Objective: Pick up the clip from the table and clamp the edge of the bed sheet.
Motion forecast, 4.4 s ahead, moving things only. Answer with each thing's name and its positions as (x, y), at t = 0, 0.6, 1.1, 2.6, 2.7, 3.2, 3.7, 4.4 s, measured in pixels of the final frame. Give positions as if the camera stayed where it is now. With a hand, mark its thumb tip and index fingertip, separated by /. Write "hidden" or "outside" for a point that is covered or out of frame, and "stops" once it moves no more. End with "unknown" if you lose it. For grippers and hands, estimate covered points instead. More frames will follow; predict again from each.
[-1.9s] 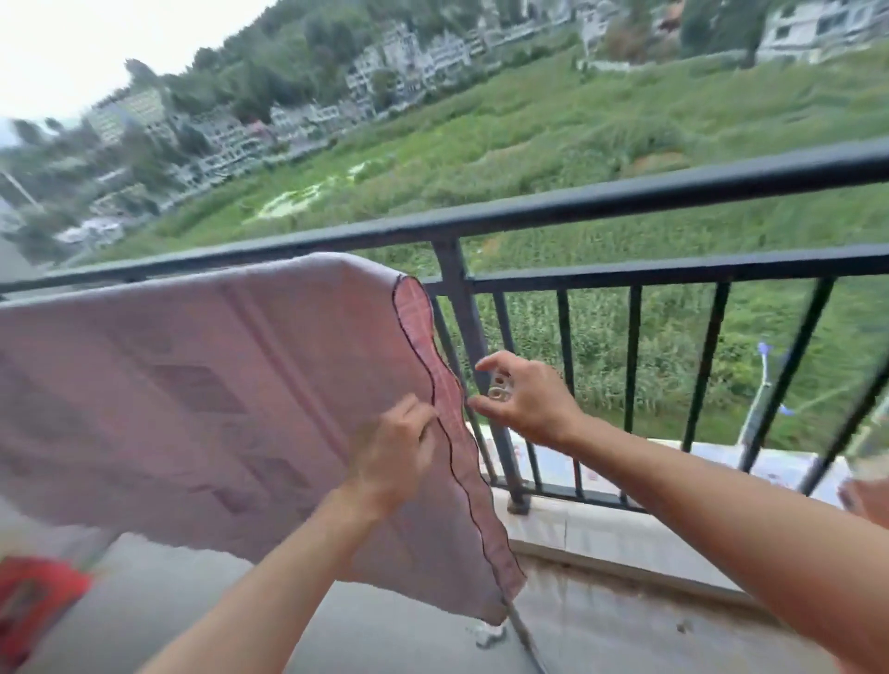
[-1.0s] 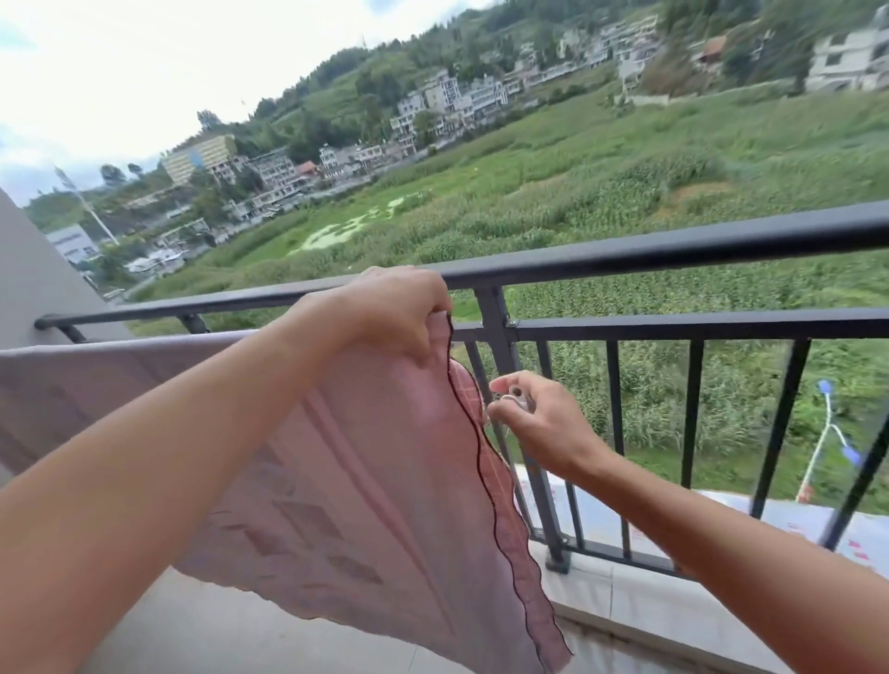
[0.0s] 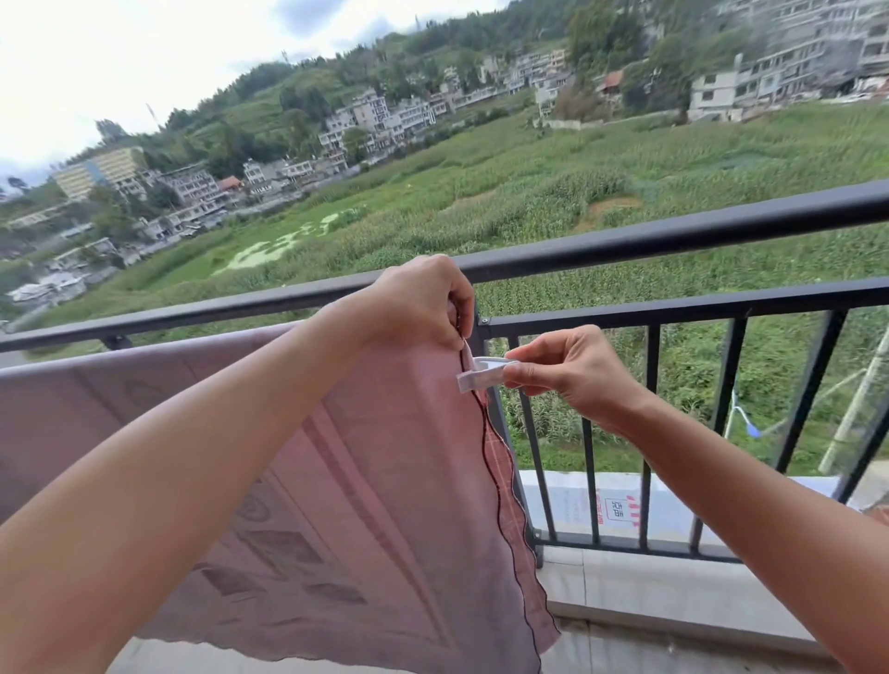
white plastic clip: hidden (375, 320) (434, 575) (569, 537) (552, 522) (565, 547) (592, 556) (543, 545)
pink patterned bed sheet: (306, 500) (266, 498) (266, 498) (359, 441) (354, 443) (348, 444) (364, 440) (359, 438)
left hand: (459, 344)/(465, 338) (422, 255)/(409, 298) (461, 576)/(444, 539) (493, 467)/(501, 476) (499, 475)/(504, 483) (496, 488)/(499, 497) (496, 508)/(500, 520) (512, 510)/(512, 516)
right hand: (506, 374)/(504, 362) (542, 369)/(544, 344) (519, 526)/(521, 524) (534, 559)/(537, 530) (506, 546)/(516, 511) (538, 555)/(542, 551) (579, 564)/(579, 547) (536, 571)/(537, 544)

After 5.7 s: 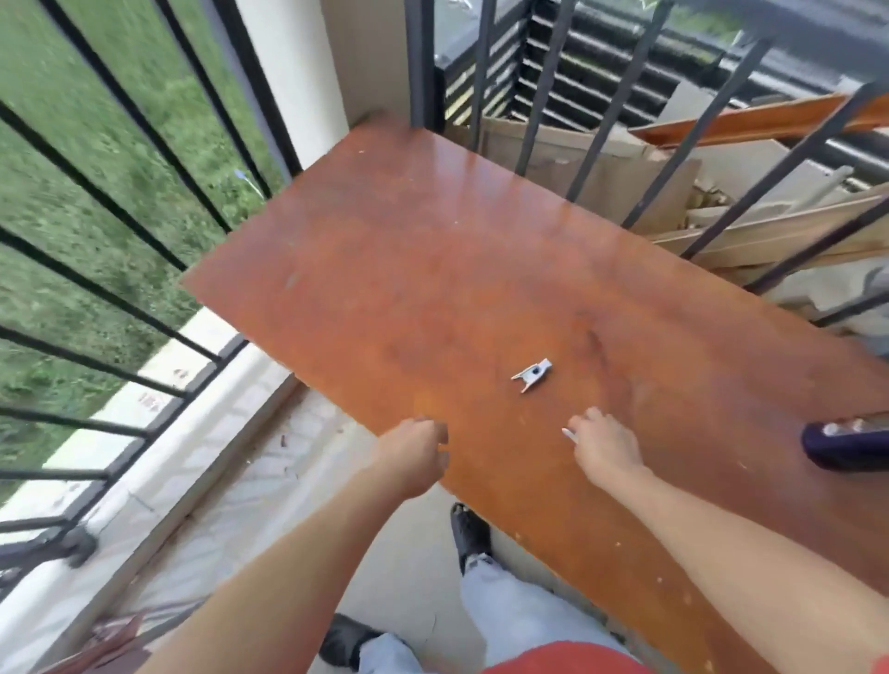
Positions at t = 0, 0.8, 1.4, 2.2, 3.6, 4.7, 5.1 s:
white plastic clip: (569, 435) (580, 399) outside hidden hidden hidden hidden
white plastic clip: (532, 374) (485, 373) outside hidden hidden hidden hidden
left hand: (445, 446)/(446, 435) (482, 382)/(474, 370) outside unknown
right hand: (588, 442)/(572, 432) (578, 408)/(561, 393) outside unknown

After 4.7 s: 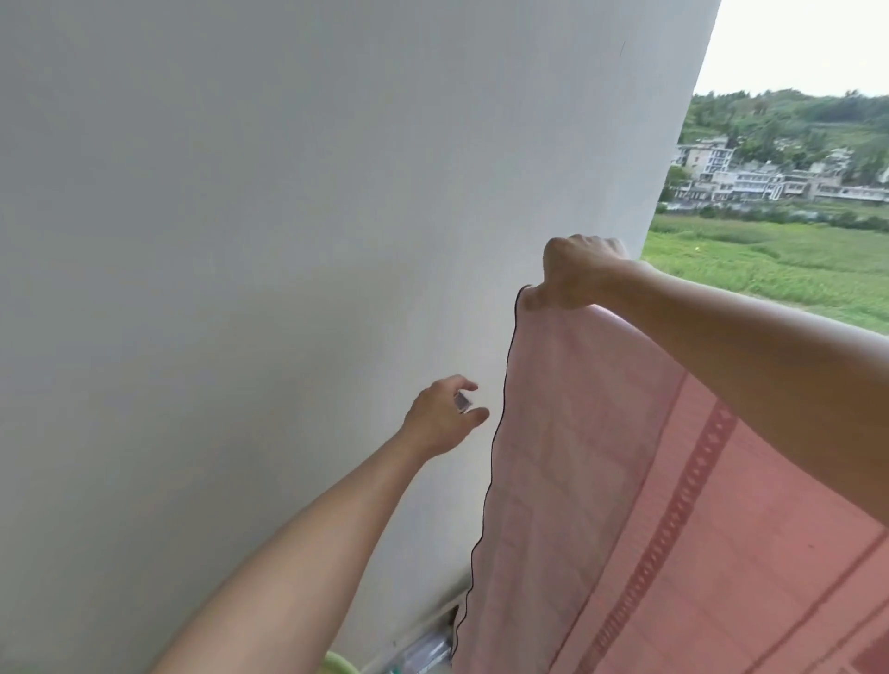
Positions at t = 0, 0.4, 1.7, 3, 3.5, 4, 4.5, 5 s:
white plastic clip: hidden hidden hidden (567, 256) (487, 274) (521, 315) (523, 314) (529, 300)
white plastic clip: (461, 402) (491, 377) (484, 376) (488, 328) (493, 342) (488, 336) (484, 334) (409, 406)
pink patterned bed sheet: (667, 500) (628, 450) (572, 461) (593, 453) (578, 446) (577, 449) (591, 450) (582, 464)
left hand: (484, 409)/(476, 387) (519, 369)/(522, 370) (501, 377)/(500, 386) (516, 328)/(515, 333) (505, 335)/(512, 334) (505, 325)/(509, 324) (506, 324)/(508, 328) (410, 389)/(421, 386)
right hand: (527, 295)/(562, 290) (521, 286)/(527, 285) (504, 288)/(527, 293) (524, 240)/(528, 238) (454, 265)/(462, 247) (483, 307)/(488, 293) (488, 303)/(500, 292) (432, 340)/(440, 327)

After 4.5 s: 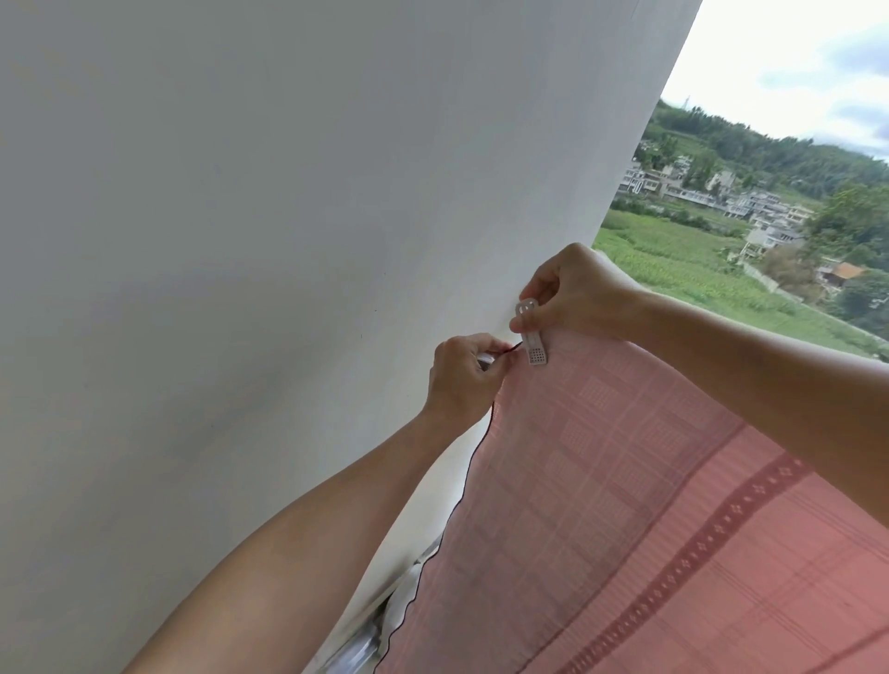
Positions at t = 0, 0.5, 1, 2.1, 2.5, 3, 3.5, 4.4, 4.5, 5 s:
white plastic clip: (485, 360) (377, 447) (395, 540) hidden hidden hidden (423, 489) (432, 549) (428, 545) (434, 554)
pink patterned bed sheet: (639, 521) (630, 540) (630, 540) (569, 568) (581, 592) (565, 589) (564, 600) (552, 615) stops
left hand: (516, 349)/(515, 353) (377, 423)/(393, 420) (383, 528)/(387, 516) (439, 505)/(430, 535) (443, 580)/(438, 575) (420, 571)/(421, 576) (439, 559)/(432, 581) (434, 567)/(427, 583) (430, 567)/(431, 580) (431, 562)/(420, 577)
right hand: (507, 327)/(520, 313) (438, 380)/(440, 357) (399, 561)/(412, 545) (431, 468)/(426, 449) (461, 494)/(458, 499) (458, 513)/(458, 504) (413, 499)/(424, 487) (416, 542)/(428, 532) (414, 535)/(423, 531) (422, 547)/(428, 540)

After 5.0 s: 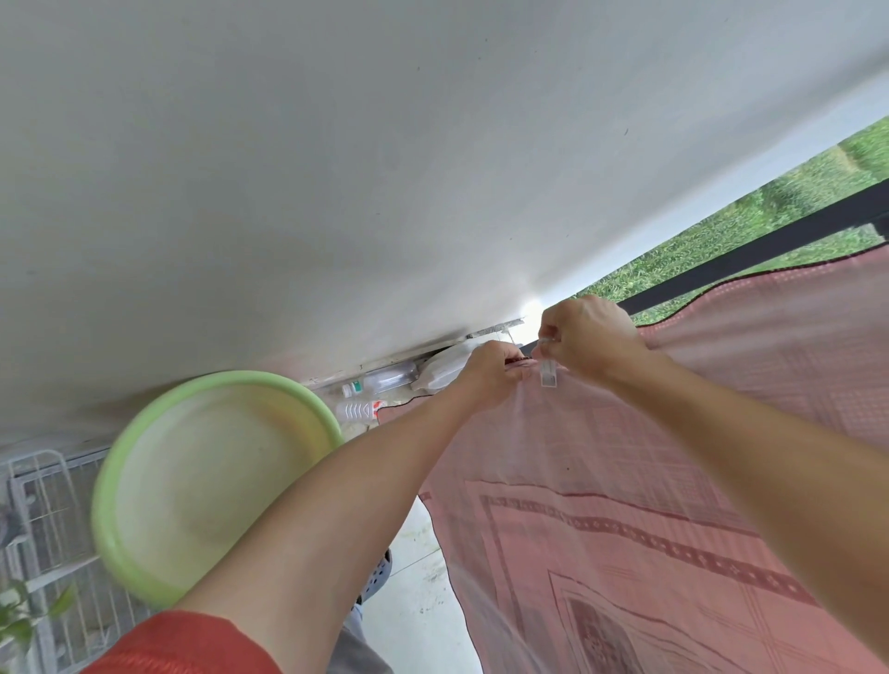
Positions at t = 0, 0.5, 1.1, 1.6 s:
white plastic clip: (547, 364) (554, 363) (572, 372) hidden
pink patterned bed sheet: (653, 493) (668, 509) (862, 568) (862, 568)
left hand: (531, 366)/(517, 378) (510, 375)/(516, 378) (457, 395)/(459, 401) outside
right hand: (533, 349)/(545, 346) (536, 379)/(553, 348) (615, 450)/(611, 426) outside

